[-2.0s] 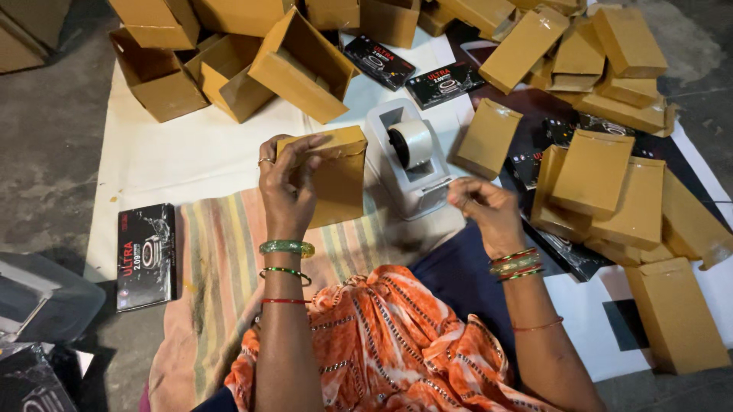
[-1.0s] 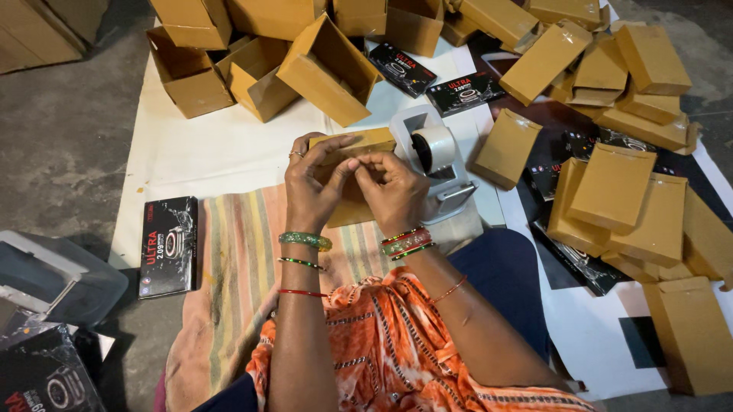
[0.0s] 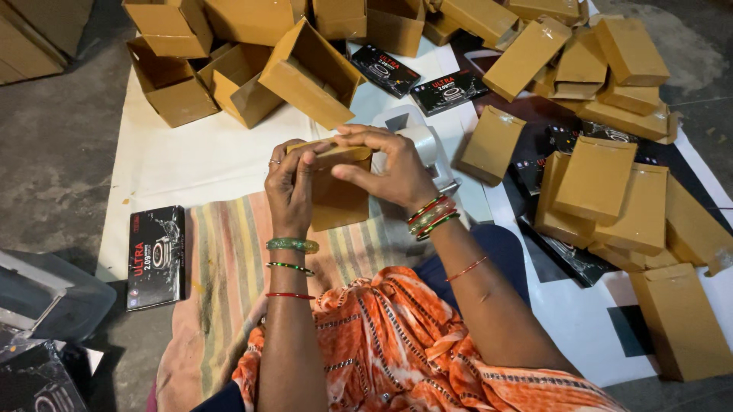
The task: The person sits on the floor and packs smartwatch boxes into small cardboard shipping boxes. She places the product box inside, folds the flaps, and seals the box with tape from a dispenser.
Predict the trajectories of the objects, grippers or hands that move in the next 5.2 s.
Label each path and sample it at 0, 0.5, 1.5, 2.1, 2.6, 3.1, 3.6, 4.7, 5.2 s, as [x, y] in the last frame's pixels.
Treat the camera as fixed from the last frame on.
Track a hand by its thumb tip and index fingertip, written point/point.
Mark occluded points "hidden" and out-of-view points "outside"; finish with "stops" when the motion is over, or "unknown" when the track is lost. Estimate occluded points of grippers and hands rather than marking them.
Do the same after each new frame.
small taped cardboard box: [334, 185] [339, 185] [335, 183] [338, 185] [339, 183] [335, 184] [353, 164] [642, 190] [644, 192]
small closed cardboard box: [491, 144] [491, 144] [491, 144] [491, 144] [491, 144] [491, 144] [491, 144] [491, 144] [494, 121]
left hand: [319, 153]/[325, 146] [337, 172]/[329, 146] [328, 174]/[328, 151] [329, 174]/[329, 159] [317, 172]/[318, 138] [332, 182]/[268, 147] [336, 195]/[320, 173] [324, 201]/[322, 196] [324, 206]/[322, 204]
right hand: [343, 169]/[343, 143] [353, 170]/[350, 145] [341, 168]/[351, 149] [344, 174]/[354, 152] [356, 163]/[345, 148] [355, 191]/[362, 144] [366, 204]/[369, 176] [595, 166]/[632, 149] [457, 155]/[510, 143]

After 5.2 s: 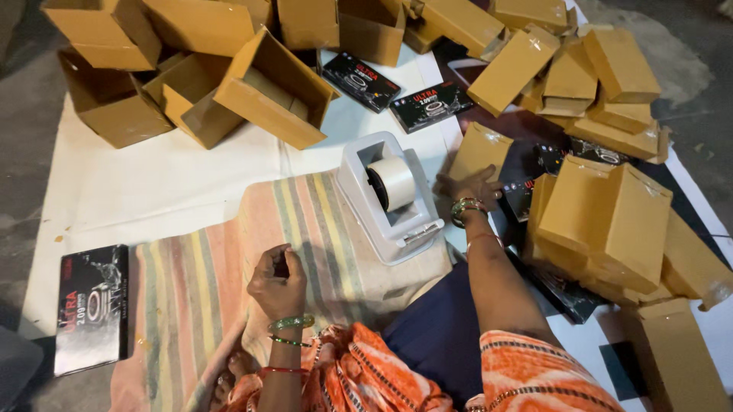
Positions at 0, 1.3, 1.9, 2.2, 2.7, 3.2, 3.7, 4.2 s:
small closed cardboard box: [479, 158] [476, 199] [482, 205] stops
black ULTRA smartwatch box: [432, 105] [432, 105] [422, 110] [416, 108] [305, 164] [305, 258] [314, 234] [323, 231]
small cardboard box with open flap: [513, 69] [513, 69] [513, 69] [513, 69] [513, 69] [513, 69] [509, 62] [498, 55]
left hand: [287, 250]/[286, 246] [293, 249]/[289, 246] [298, 254]/[294, 248] [297, 253]/[294, 247] [272, 249]/[280, 245] [266, 249]/[265, 247] [271, 240]/[250, 238] [283, 245]/[254, 240]
right hand: [440, 180]/[495, 168] [447, 176]/[474, 166] [430, 127]/[406, 101] [422, 140]/[414, 90] [308, 209]/[344, 122] [325, 226]/[329, 207] [499, 88]/[515, 94] [486, 69]/[485, 72]

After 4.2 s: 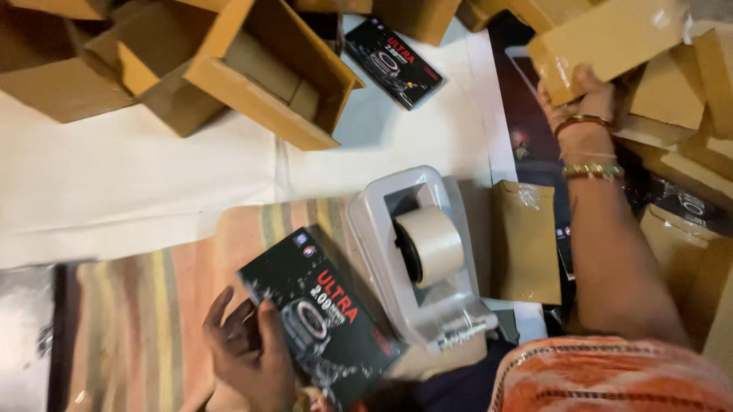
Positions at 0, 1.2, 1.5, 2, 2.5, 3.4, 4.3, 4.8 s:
black ULTRA smartwatch box: [322, 315] [157, 396] [244, 367] [286, 324] [288, 331] [288, 329] [276, 340] [272, 344]
small cardboard box with open flap: [607, 40] [315, 271] [316, 248] stops
left hand: [266, 305]/[227, 294] [80, 402]/[29, 394] [202, 324]/[160, 302] [266, 299]/[256, 264] [280, 308]/[272, 269] [270, 307]/[271, 275] [256, 311]/[270, 286] [258, 313]/[275, 286]
right hand: [583, 59]/[575, 60] [312, 313]/[313, 280] [268, 403]/[292, 297] [296, 362]/[298, 277] [296, 362]/[283, 290] [294, 363]/[282, 296] [288, 369]/[275, 307] [291, 368]/[274, 310]

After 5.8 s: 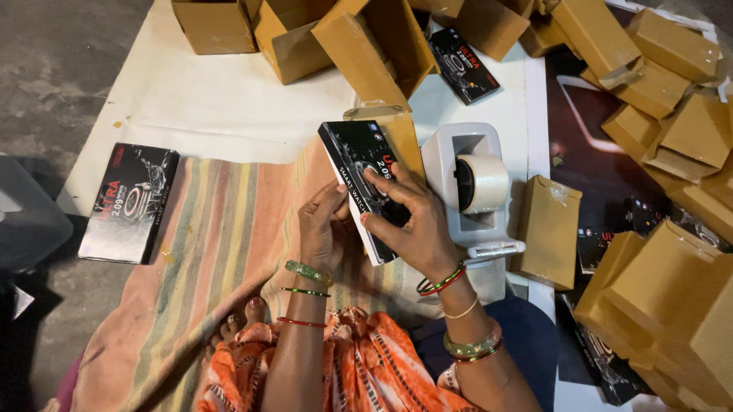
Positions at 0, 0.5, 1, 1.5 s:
black ULTRA smartwatch box: [370, 189] [379, 187] [386, 204] [378, 221]
left hand: [342, 188]/[351, 177] [351, 193]/[354, 178] [359, 207]/[363, 196] [356, 225]/[340, 158]
right hand: [365, 219]/[368, 173] [373, 218]/[371, 169] [361, 197]/[370, 152] [351, 217]/[347, 153]

